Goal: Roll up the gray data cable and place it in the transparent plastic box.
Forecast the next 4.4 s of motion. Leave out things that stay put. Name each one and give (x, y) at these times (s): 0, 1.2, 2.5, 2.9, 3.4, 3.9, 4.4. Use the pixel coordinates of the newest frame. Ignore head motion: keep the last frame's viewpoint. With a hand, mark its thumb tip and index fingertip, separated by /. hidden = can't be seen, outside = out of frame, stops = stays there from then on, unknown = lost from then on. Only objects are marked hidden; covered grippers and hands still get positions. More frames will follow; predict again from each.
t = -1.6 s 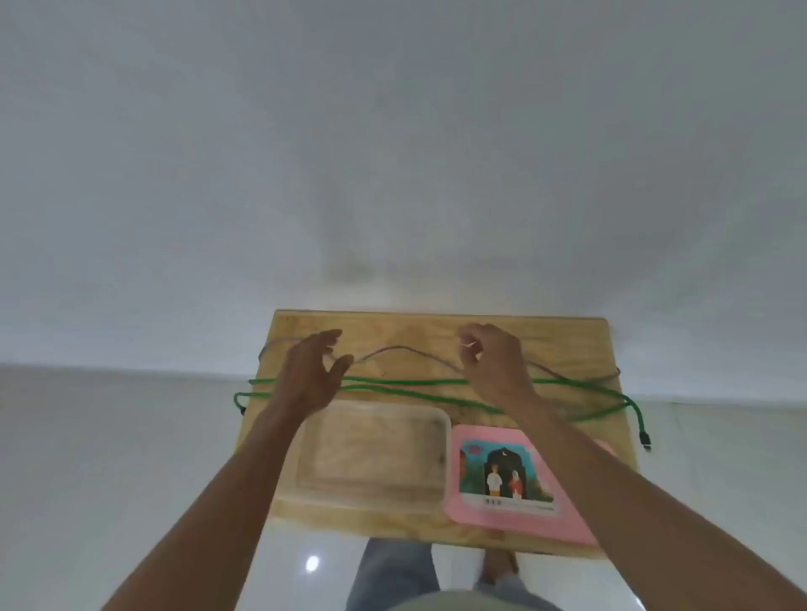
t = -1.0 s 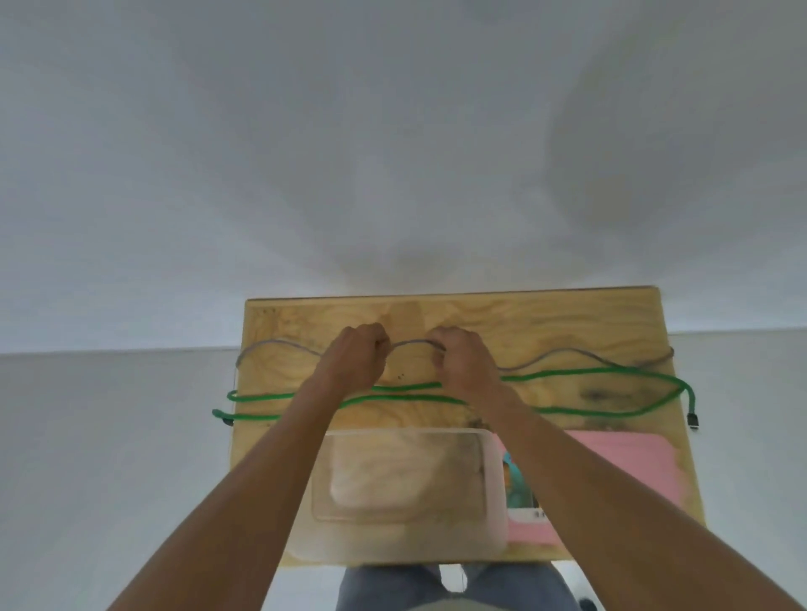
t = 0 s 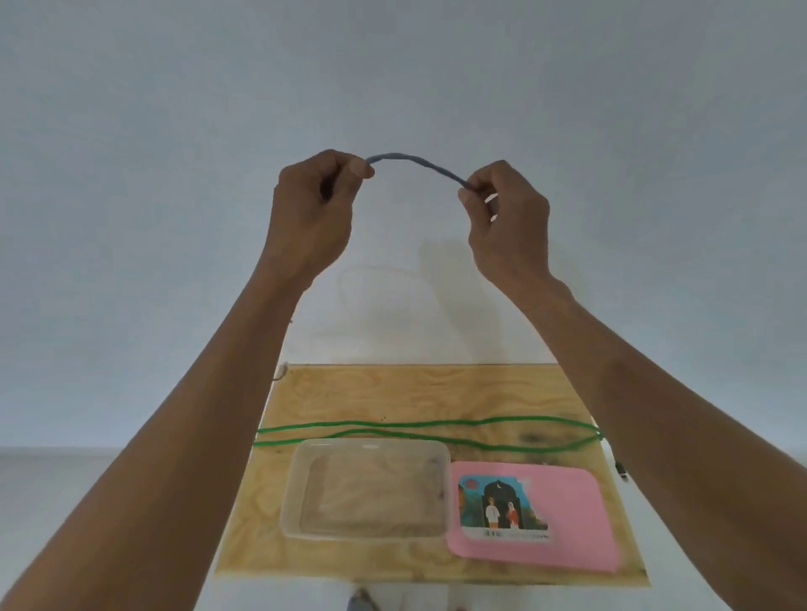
gray data cable: (414, 159) (376, 16) (332, 79) (491, 206) (463, 231) (472, 244) (466, 224)
left hand: (362, 161)/(376, 177) (405, 114)/(420, 124) (285, 123)/(301, 120) (295, 230)/(330, 271) (257, 241)/(275, 255) (291, 218)/(305, 242) (309, 238)/(322, 264)
right hand: (473, 193)/(474, 196) outside (304, 316)/(324, 323) (337, 151)/(339, 174) (346, 180)/(351, 259) (309, 215)/(298, 216) (330, 151)/(320, 146)

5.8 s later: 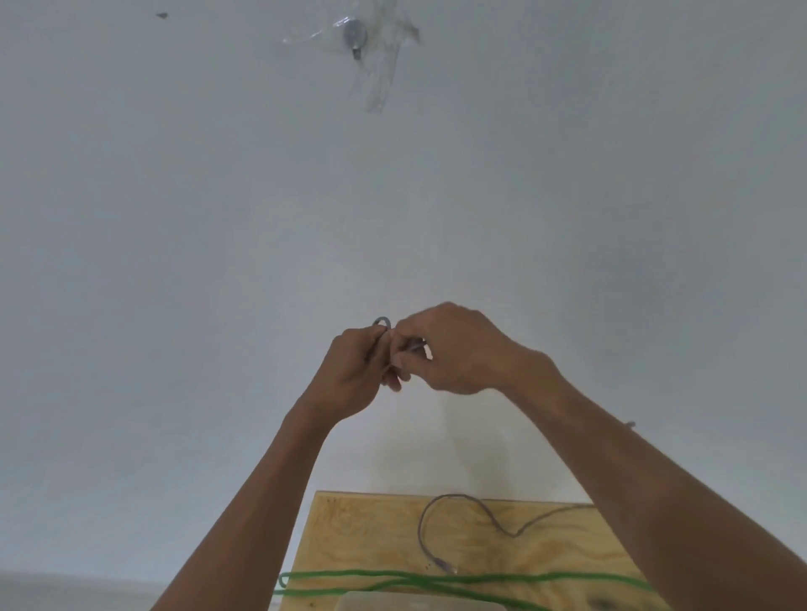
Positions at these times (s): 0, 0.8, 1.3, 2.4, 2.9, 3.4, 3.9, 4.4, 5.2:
gray data cable: (410, 350) (399, 341) (376, 329) (400, 329) (418, 371) (410, 330) (394, 312) (400, 332) (400, 347)
left hand: (387, 330)/(396, 364) (412, 314)/(436, 317) (376, 298)/(397, 293) (397, 302)/(425, 302) (402, 315)/(458, 370) (417, 295)/(440, 308) (400, 318)/(404, 344) (405, 290)/(435, 316) (401, 309)/(416, 354)
right hand: (397, 351)/(400, 362) (401, 334)/(397, 347) (390, 367)/(389, 383) (404, 368)/(400, 389) (417, 330)/(422, 318) (409, 366)/(395, 371) (428, 350)/(410, 347) (406, 309)/(398, 320) (410, 327)/(419, 333)

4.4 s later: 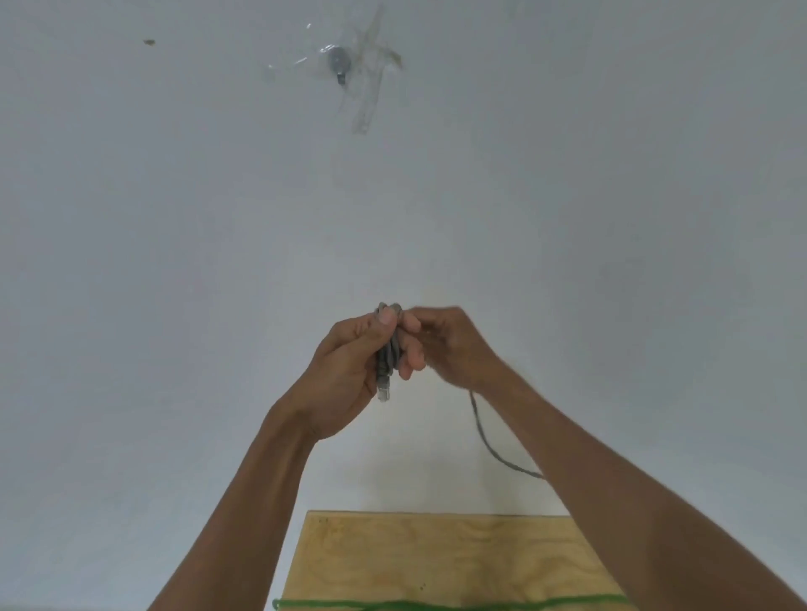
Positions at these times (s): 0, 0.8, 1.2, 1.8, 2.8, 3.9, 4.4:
gray data cable: (388, 350) (388, 365) (409, 373) (374, 329) (390, 324) (379, 324) (398, 369)
left hand: (392, 309)/(422, 334) (389, 327)/(405, 371) (413, 333)/(441, 364) (357, 299)/(391, 299) (372, 289)/(408, 298) (389, 322)/(403, 355) (392, 310)/(418, 388)
right hand: (394, 326)/(387, 337) (398, 345)/(407, 351) (418, 311)/(416, 322) (399, 392)/(382, 384) (404, 376)/(387, 384) (414, 369)/(410, 380) (392, 340)/(404, 352)

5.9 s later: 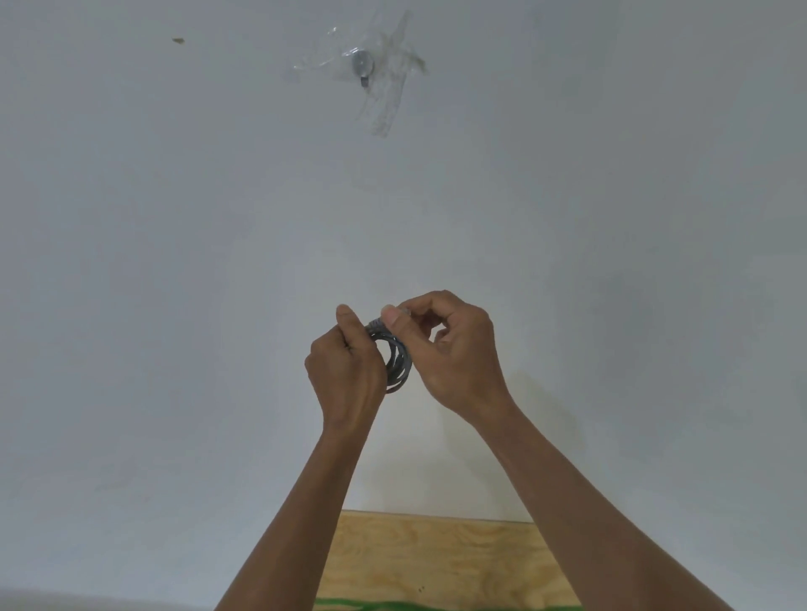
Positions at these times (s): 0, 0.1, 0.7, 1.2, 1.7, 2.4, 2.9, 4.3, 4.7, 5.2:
gray data cable: (391, 355) (384, 353) (371, 342) (358, 343) (355, 338) (365, 354) (367, 354) (383, 366) (404, 397) (422, 439)
left hand: (340, 303)/(361, 359) (328, 310)/(354, 358) (320, 309)/(355, 350) (318, 311)/(357, 347) (315, 310)/(346, 335) (328, 316)/(361, 347) (331, 319)/(358, 352) (354, 350)/(387, 355) (371, 377)/(402, 378) (408, 423)/(428, 411)
right hand: (390, 309)/(394, 322) (387, 323)/(392, 340) (377, 336)/(376, 353) (359, 340)/(360, 359) (345, 336)/(351, 352) (348, 360)/(362, 353) (355, 356)/(367, 349) (393, 359)/(387, 353) (407, 390)/(406, 384) (425, 421)/(434, 412)

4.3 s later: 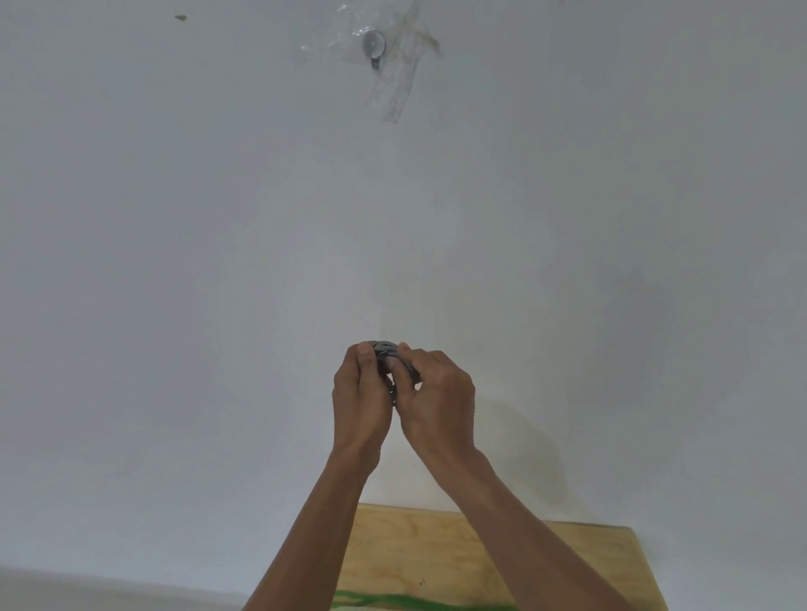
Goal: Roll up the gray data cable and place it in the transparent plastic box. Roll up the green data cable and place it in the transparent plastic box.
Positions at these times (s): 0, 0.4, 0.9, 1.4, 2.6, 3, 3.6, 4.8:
gray data cable: (390, 362) (410, 394) (428, 437) (412, 472) outside outside stops
green data cable: (435, 605) (435, 605) (435, 605) (435, 605) (435, 605) (435, 605) (435, 605) (431, 499)
left hand: (360, 345)/(393, 350) (377, 373)/(409, 374) (415, 421)/(435, 409) (396, 457)/(396, 438) outside outside outside (380, 591)/(380, 580)
right hand: (400, 355)/(394, 348) (414, 387)/(412, 381) (432, 419)/(441, 410) (422, 459)/(419, 439) outside outside outside (446, 599)/(436, 591)

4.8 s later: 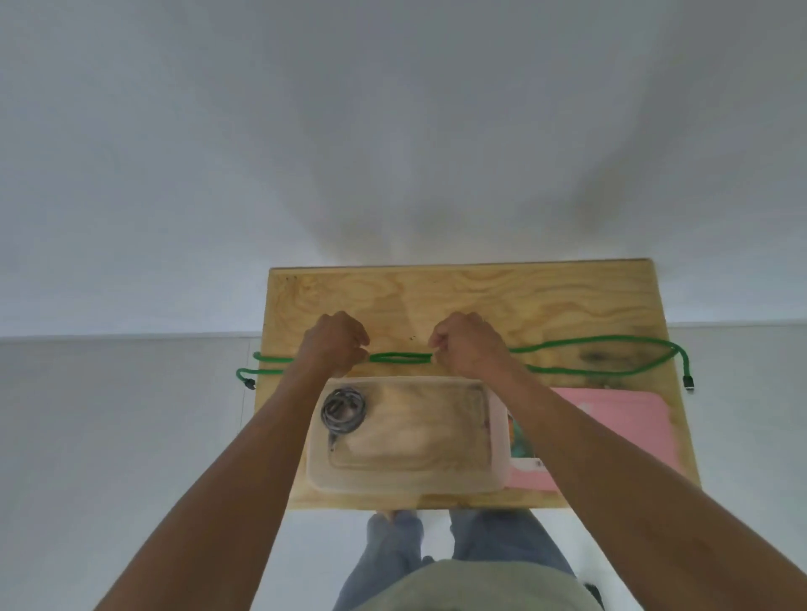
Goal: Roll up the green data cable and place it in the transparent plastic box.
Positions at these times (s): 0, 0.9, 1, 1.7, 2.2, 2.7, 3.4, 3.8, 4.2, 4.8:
green data cable: (422, 357) (399, 227) (395, 194) outside outside outside outside hidden hidden hidden
left hand: (367, 356)/(365, 345) (322, 258)/(320, 270) (279, 249)/(276, 268) (116, 58)/(194, 141) unknown
right hand: (440, 355)/(429, 348) (467, 230)/(438, 214) (476, 183)/(446, 170) (539, 60)/(564, 13) (477, 196)/(454, 182) unknown

